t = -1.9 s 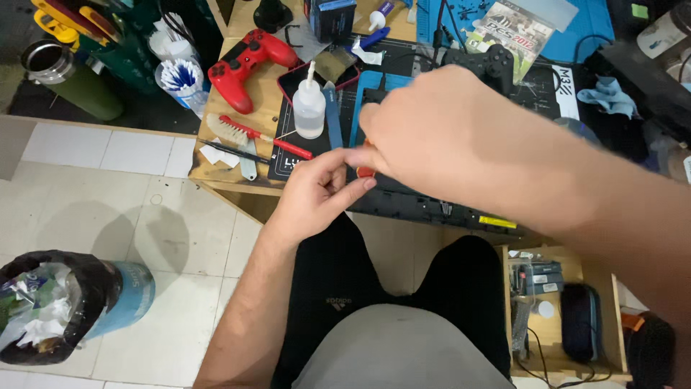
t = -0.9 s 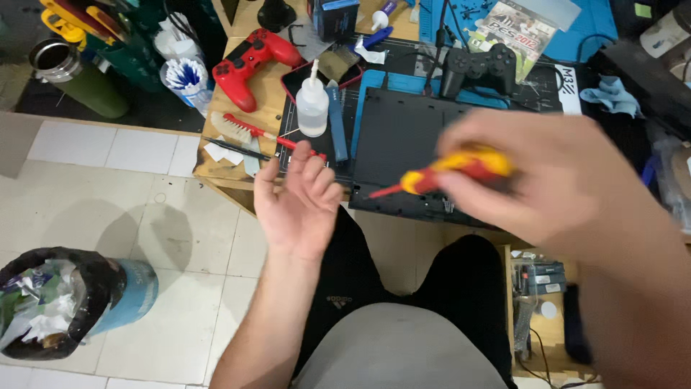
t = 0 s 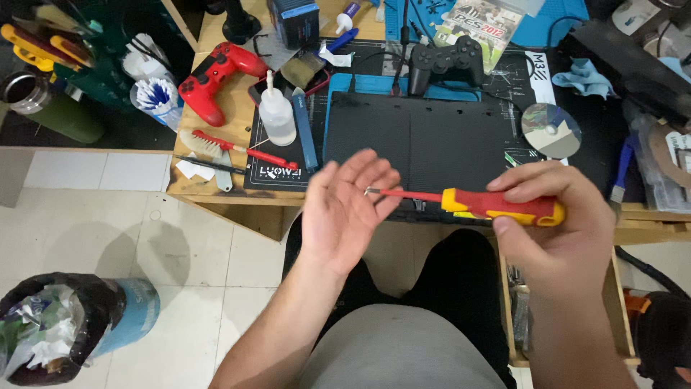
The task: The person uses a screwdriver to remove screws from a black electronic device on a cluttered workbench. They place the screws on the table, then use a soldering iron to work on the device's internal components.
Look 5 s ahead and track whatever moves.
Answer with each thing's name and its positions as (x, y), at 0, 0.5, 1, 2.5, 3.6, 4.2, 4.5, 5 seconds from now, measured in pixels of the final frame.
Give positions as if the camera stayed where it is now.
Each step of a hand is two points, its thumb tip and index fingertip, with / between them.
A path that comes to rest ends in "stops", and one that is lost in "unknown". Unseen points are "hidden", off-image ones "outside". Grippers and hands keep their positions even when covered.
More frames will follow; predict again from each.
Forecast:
red and yellow screwdriver: (480, 203) (511, 204) (512, 207) (576, 54) (559, 33) (553, 32) stops
small metal screw: (369, 191) (399, 188) (402, 192) hidden hidden hidden hidden hidden
left hand: (334, 164)/(373, 154) (392, 193)/(395, 186) (395, 195)/(401, 191) (485, 106)/(483, 113) (493, 93)/(487, 102) stops
right hand: (497, 218)/(511, 197) (536, 216)/(552, 202) (534, 219)/(548, 201) (559, 58)/(597, 19) (546, 39)/(561, 11) (546, 36)/(559, 10) (547, 37)/(558, 14) (544, 32)/(556, 14)

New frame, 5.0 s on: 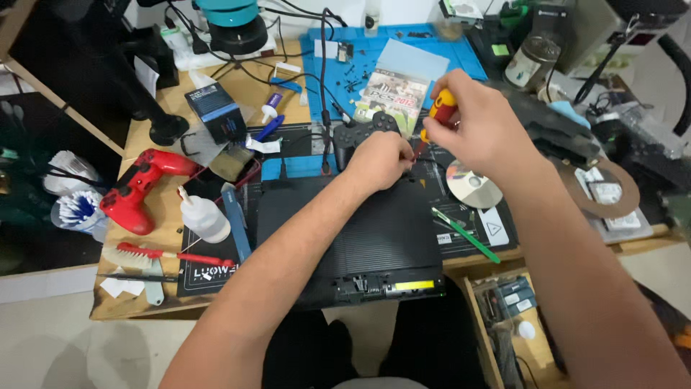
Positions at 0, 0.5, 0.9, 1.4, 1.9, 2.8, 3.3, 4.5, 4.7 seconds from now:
red and yellow screwdriver: (437, 116) (441, 117) (446, 121) (451, 125) (454, 125) (449, 127) (438, 120) (439, 129) (443, 125)
left hand: (411, 161)/(410, 165) (410, 164)/(413, 161) (412, 165)/(415, 162) (416, 167)/(417, 165) (412, 164)/(414, 161) (409, 163)/(413, 164) (445, 151)/(434, 120) (447, 141)/(427, 83) (449, 150)/(431, 84)
right hand: (431, 120)/(437, 105) (433, 123)/(442, 99) (435, 125)/(447, 103) (441, 128)/(453, 104) (440, 132)/(456, 103) (437, 131)/(452, 107) (431, 121)/(449, 84) (444, 113)/(465, 109) (449, 112)/(464, 104)

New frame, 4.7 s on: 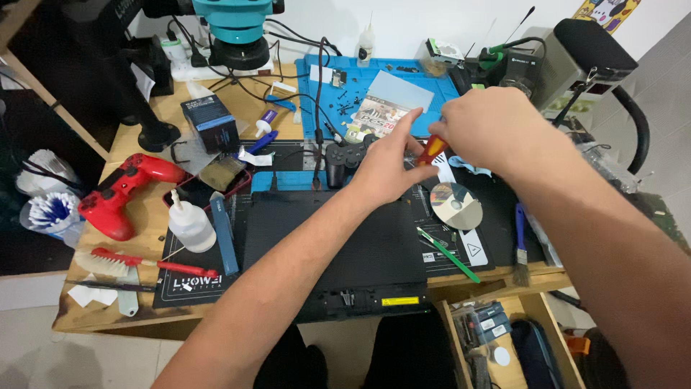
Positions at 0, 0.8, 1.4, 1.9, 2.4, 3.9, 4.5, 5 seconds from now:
red and yellow screwdriver: (431, 150) (427, 152) (424, 156) (424, 155) (417, 159) (436, 253) (445, 252) (430, 239)
left hand: (435, 173)/(420, 113) (433, 168)/(425, 154) (432, 173)/(424, 164) (431, 172)/(420, 171) (427, 179)/(414, 175) (311, 359)/(310, 321) (319, 388)/(321, 354) outside/(310, 364)
right hand: (437, 138)/(450, 132) (425, 135)/(451, 139) (428, 148)/(438, 137) (421, 135)/(451, 136) (419, 144)/(439, 138) (463, 264)/(466, 246) (445, 273)/(460, 265) (431, 260)/(441, 248)

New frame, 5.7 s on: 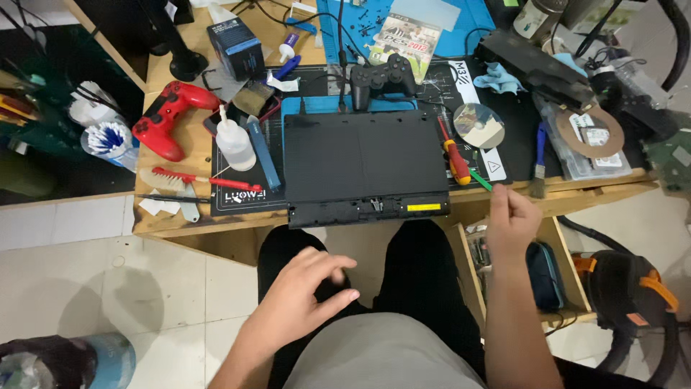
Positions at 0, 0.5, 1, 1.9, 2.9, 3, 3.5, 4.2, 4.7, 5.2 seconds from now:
left hand: (356, 292)/(355, 270) (353, 315)/(350, 298) (344, 337)/(343, 313) (342, 318)/(341, 312) (336, 304)/(331, 288) (345, 288)/(342, 270) (395, 218)/(387, 182) (396, 223)/(389, 182) (400, 223)/(397, 179) (388, 223)/(390, 182)
right hand: (500, 186)/(502, 222) (485, 208)/(497, 242) (473, 219)/(483, 250) (382, 277)/(383, 271) (398, 274)/(399, 268) (416, 261)/(417, 251) (454, 231)/(468, 216) (457, 186)/(465, 177) (389, 40)/(389, 39) (362, 57)/(369, 56)

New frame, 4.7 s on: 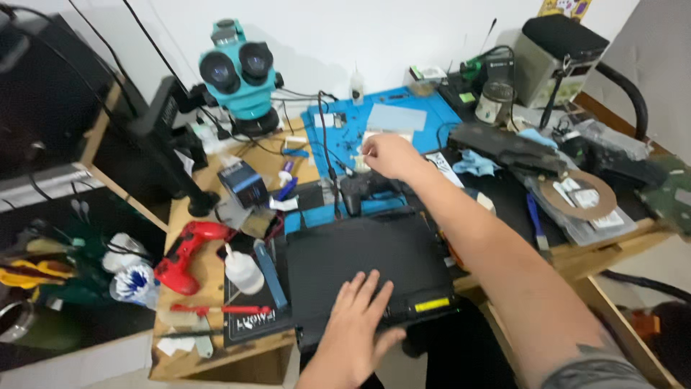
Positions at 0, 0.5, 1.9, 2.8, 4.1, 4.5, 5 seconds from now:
black and white precision screwdriver: hidden hidden hidden (377, 141) (396, 161) (413, 175) (443, 199)
left hand: (404, 328)/(393, 281) (395, 327)/(388, 283) (395, 326)/(390, 283) (346, 158)/(340, 142) (350, 177)/(355, 145) (365, 189)/(368, 153) (390, 219)/(398, 178)
right hand: (364, 157)/(364, 155) (347, 169)/(352, 168) (366, 133)/(363, 135) (397, 144)/(387, 136) (408, 162)/(393, 154) (425, 182)/(421, 138) (446, 192)/(471, 159)

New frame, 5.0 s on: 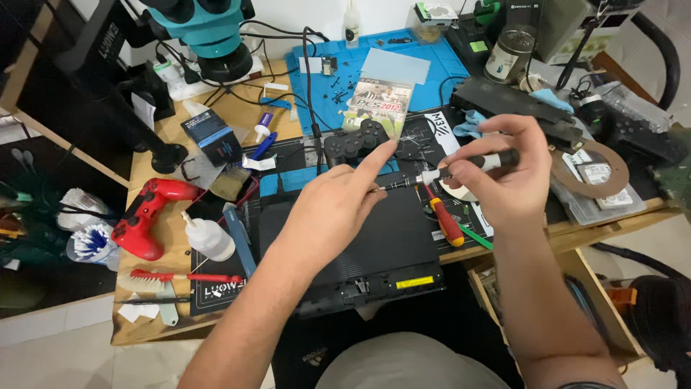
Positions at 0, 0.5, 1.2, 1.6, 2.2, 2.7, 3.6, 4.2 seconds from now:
black and white precision screwdriver: (445, 173) (458, 183) (510, 228) (506, 242) (507, 251) (510, 250) (498, 256) (494, 258)
left hand: (381, 194)/(394, 145) (397, 211)/(402, 150) (435, 267)/(436, 240) (449, 265)/(450, 259) (443, 264)/(445, 259) (439, 292)/(437, 244) (458, 297)/(454, 234) (454, 300)/(445, 227)
right hand: (450, 166)/(484, 126) (462, 185)/(499, 147) (519, 223)/(535, 208) (518, 235)/(532, 222) (515, 253)/(547, 236) (519, 250)/(545, 238) (502, 256)/(522, 247) (496, 260)/(517, 252)

